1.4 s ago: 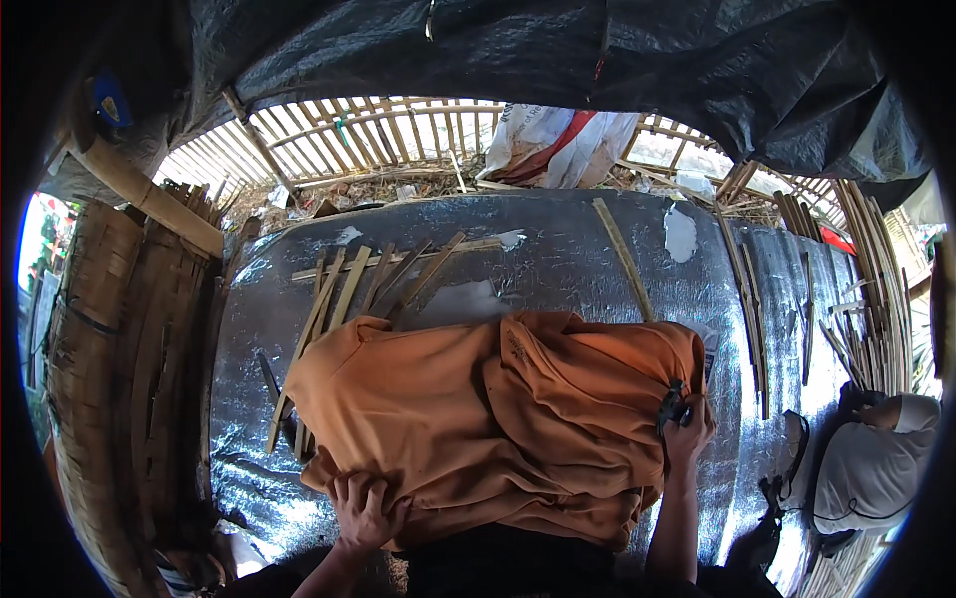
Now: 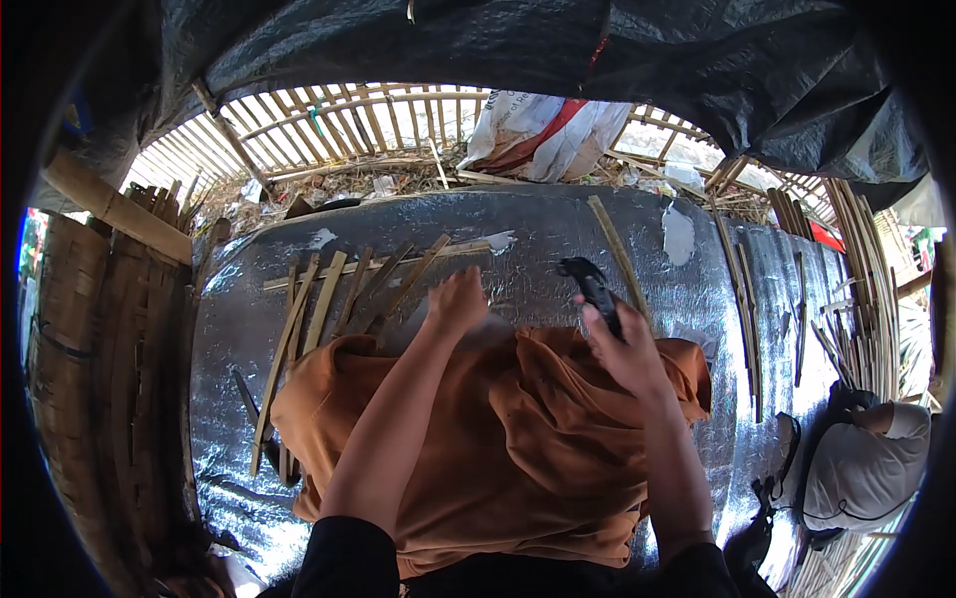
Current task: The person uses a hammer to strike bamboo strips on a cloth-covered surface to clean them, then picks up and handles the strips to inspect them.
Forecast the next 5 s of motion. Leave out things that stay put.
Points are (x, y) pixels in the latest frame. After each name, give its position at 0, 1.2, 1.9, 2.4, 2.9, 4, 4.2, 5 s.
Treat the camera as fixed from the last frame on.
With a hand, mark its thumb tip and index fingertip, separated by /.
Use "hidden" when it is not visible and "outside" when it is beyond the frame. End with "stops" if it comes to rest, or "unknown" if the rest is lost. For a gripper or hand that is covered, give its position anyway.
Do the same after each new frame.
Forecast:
black claw hammer multitool: (596, 295) (506, 268) (503, 265) (502, 266) (501, 268) (506, 264) (514, 264) (514, 264)
left hand: (482, 290)/(477, 278) (451, 284)/(422, 260) stops
right hand: (585, 310)/(582, 305) (509, 280)/(520, 270) stops

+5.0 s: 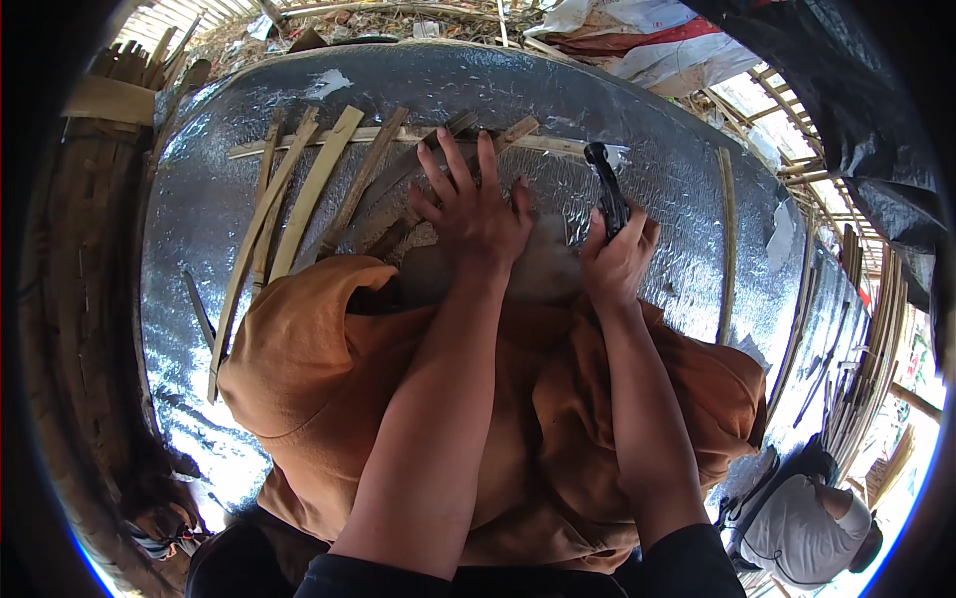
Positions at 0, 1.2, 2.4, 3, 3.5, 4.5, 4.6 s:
black claw hammer multitool: (608, 187) (617, 182) (585, 168) (619, 171) (616, 169) (609, 172) (608, 172)
left hand: (515, 182)/(478, 135) (515, 183)/(479, 136) (521, 178)/(482, 133) (508, 183)/(472, 142) (475, 158)/(461, 143) stops
right hand: (585, 203)/(606, 199) (591, 196)/(617, 192) (580, 188)/(601, 191) (602, 182)/(611, 200) (601, 178)/(612, 196) (609, 159)/(601, 162) (609, 158)/(601, 161)

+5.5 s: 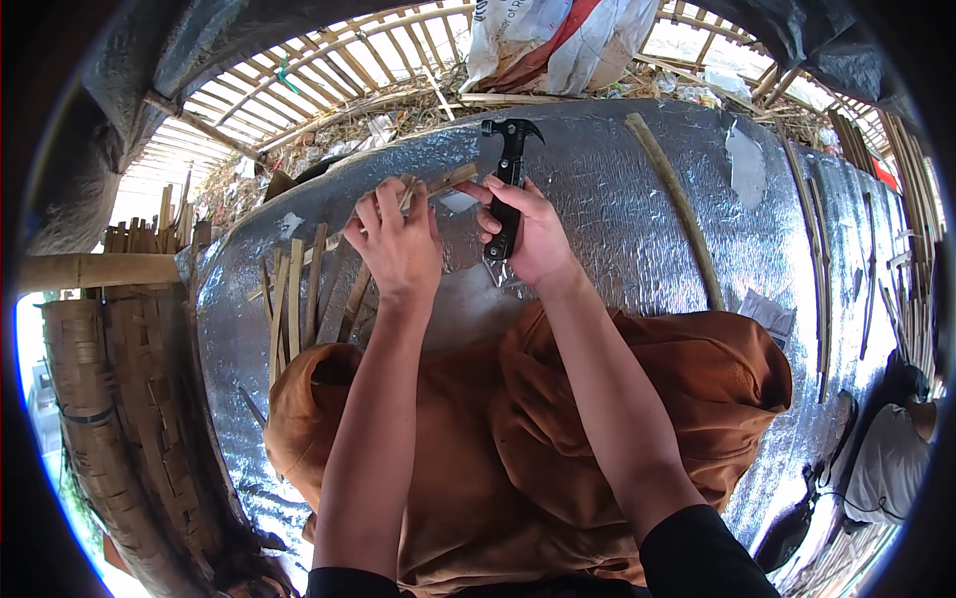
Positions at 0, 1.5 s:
long pale bamboo strip: (403, 202) (237, 194)
left hand: (423, 218)/(417, 187) (274, 185)/(260, 181)
right hand: (494, 180)/(493, 182) (496, 207)/(495, 205)

